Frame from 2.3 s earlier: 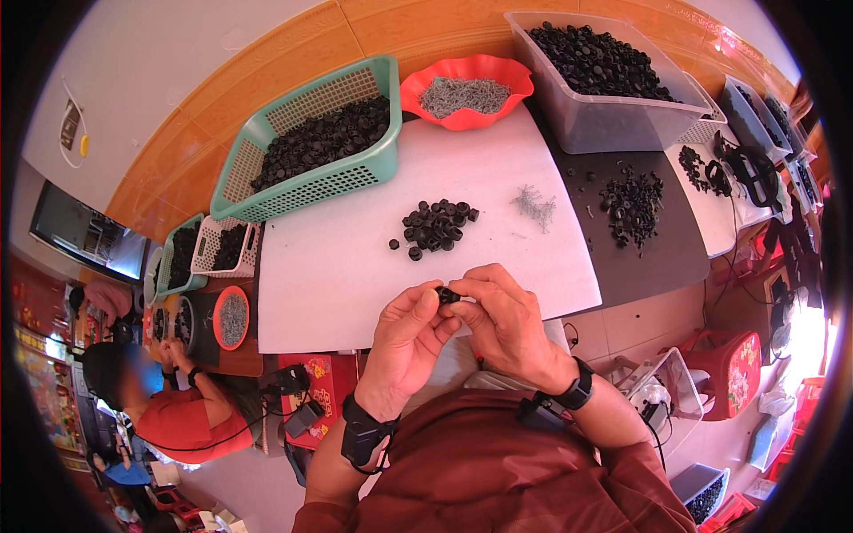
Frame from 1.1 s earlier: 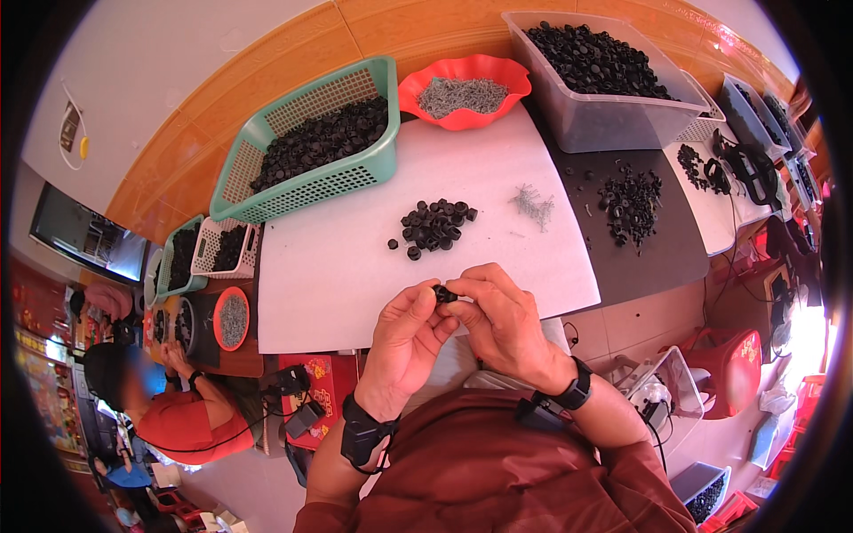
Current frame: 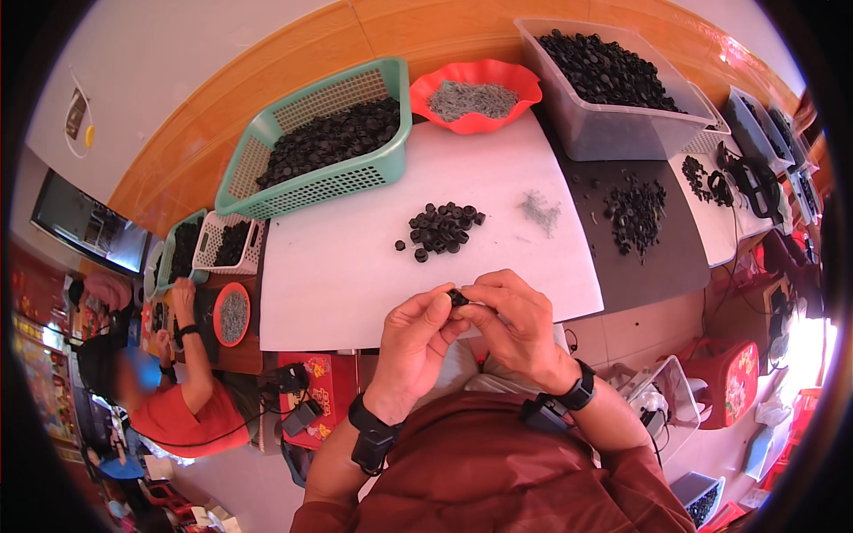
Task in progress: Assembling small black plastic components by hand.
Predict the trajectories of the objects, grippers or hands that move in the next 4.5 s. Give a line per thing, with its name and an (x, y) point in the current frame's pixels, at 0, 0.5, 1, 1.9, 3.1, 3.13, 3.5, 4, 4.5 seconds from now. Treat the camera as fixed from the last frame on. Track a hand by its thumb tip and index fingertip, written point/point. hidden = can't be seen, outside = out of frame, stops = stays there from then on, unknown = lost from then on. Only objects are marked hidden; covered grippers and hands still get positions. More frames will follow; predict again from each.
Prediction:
black round plastic cap: (454, 297) (458, 298) (459, 300) (462, 301) (476, 322) (476, 324) (473, 328) (358, 202) hidden
left hand: (436, 301)/(451, 285) (441, 303)/(453, 288) (443, 304)/(454, 289) (445, 301)/(461, 294) (465, 323)/(462, 314) (465, 324)/(461, 315) (463, 328)/(455, 317) (366, 208)/(357, 200) (375, 219)/(364, 202)
right hand: (466, 309)/(466, 292) (467, 311)/(467, 295) (467, 314)/(467, 297) (482, 312)/(469, 295) (473, 331)/(464, 305) (474, 333)/(464, 308) (469, 343)/(460, 320) (489, 317)/(486, 295) (492, 313)/(488, 298)

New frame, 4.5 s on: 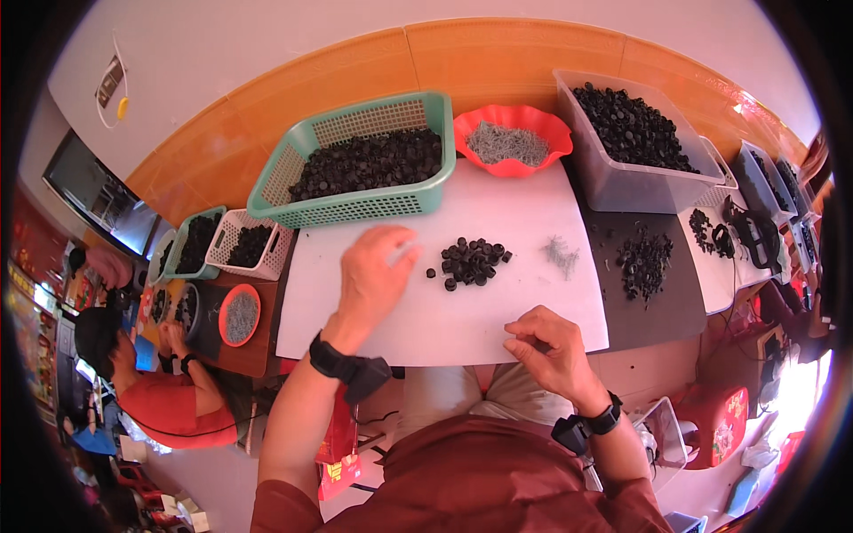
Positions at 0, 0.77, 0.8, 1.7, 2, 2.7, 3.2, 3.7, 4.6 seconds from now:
black round plastic cap: (431, 273) (446, 304) (449, 305) (468, 328) (477, 335) (481, 335) (486, 336) (491, 338) (495, 335)
left hand: (410, 246)/(402, 228) (443, 311)/(445, 296) (446, 314)/(448, 298) (455, 324)/(468, 320) (463, 331)/(474, 325) (466, 330)/(477, 324) (474, 332)/(482, 326) (476, 332)/(485, 319) (480, 332)/(485, 324)
right hand: (511, 343)/(508, 330) (555, 291)/(551, 277) (555, 289)/(550, 275) (492, 327)/(487, 320) (489, 334)/(481, 328) (492, 341)/(488, 331) (488, 347)/(488, 326) (490, 349)/(490, 319) (497, 344)/(497, 326)

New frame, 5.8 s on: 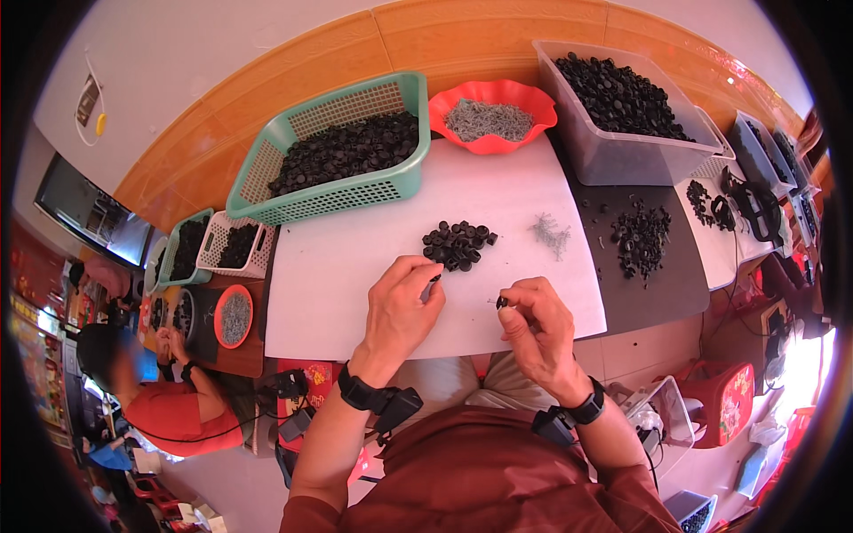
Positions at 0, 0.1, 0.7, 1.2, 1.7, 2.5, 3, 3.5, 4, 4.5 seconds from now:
black round plastic cap: (503, 302) (503, 303) (502, 302) (502, 300) (501, 302) (484, 312) (477, 314) stops
thin metal pin: hidden hidden hidden (491, 301) (490, 301) (475, 312) hidden hidden hidden hidden
black round plastic cap: (436, 278) (437, 278) (437, 280) (440, 284) (453, 299) (460, 308) (464, 312) (467, 314) stops
left hand: (435, 284)/(439, 266) (434, 285)/(440, 265) (435, 288)/(439, 271) (440, 293)/(443, 273) (451, 309)/(455, 287) (443, 311)/(457, 292) (448, 317)/(460, 297) (451, 320)/(464, 298) (455, 318)/(467, 299) (456, 319)/(470, 302)

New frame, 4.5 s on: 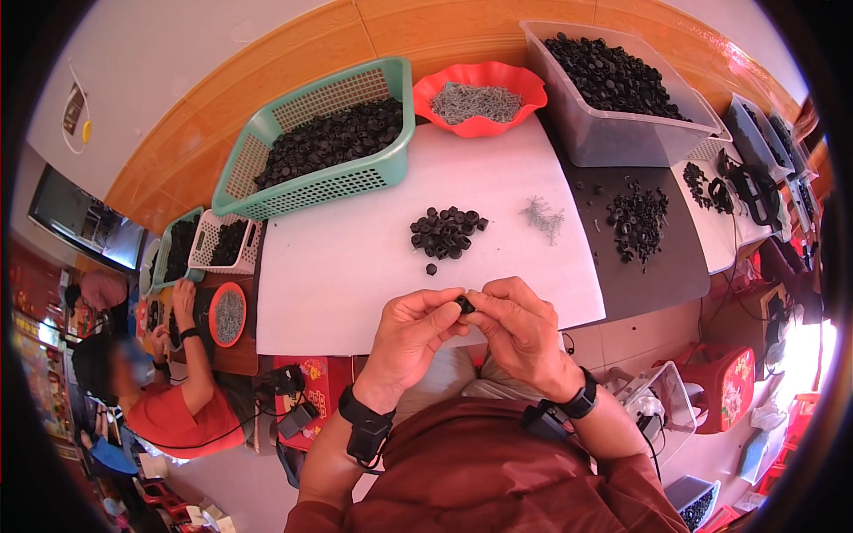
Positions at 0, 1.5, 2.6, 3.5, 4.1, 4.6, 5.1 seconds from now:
black round plastic cap: (469, 308) (476, 307) (484, 320) stops
black round plastic cap: (462, 304) (470, 304) (481, 317) stops
left hand: (447, 308)/(461, 290) (463, 315)/(470, 292) (476, 323)/(468, 303) (481, 326)/(472, 310) stops
right hand: (473, 316)/(471, 295) (483, 314)/(481, 300) (483, 332)/(476, 310) (574, 220)/(570, 209) stops

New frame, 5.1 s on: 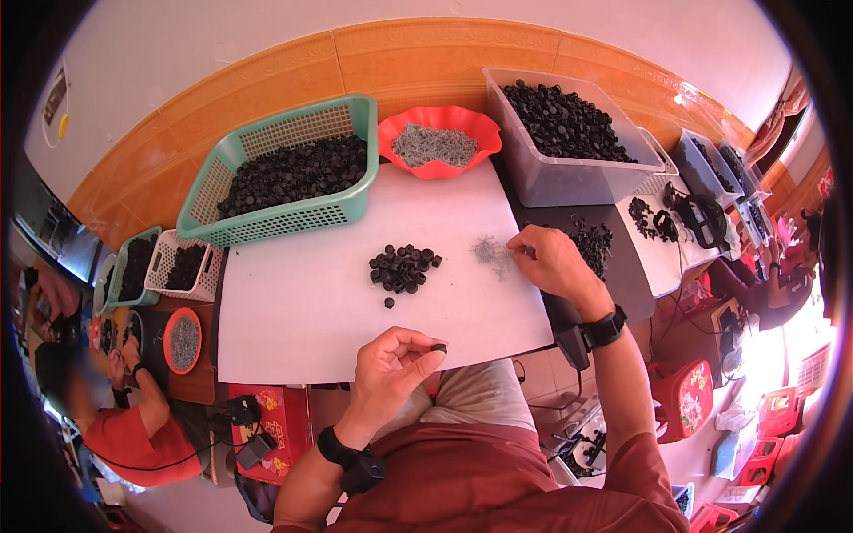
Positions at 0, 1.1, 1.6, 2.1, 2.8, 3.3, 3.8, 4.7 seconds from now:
right hand: (523, 254)/(519, 248) (518, 260)/(516, 256) (510, 278)/(506, 268) (509, 280)/(506, 271) (512, 274)/(512, 273) stops

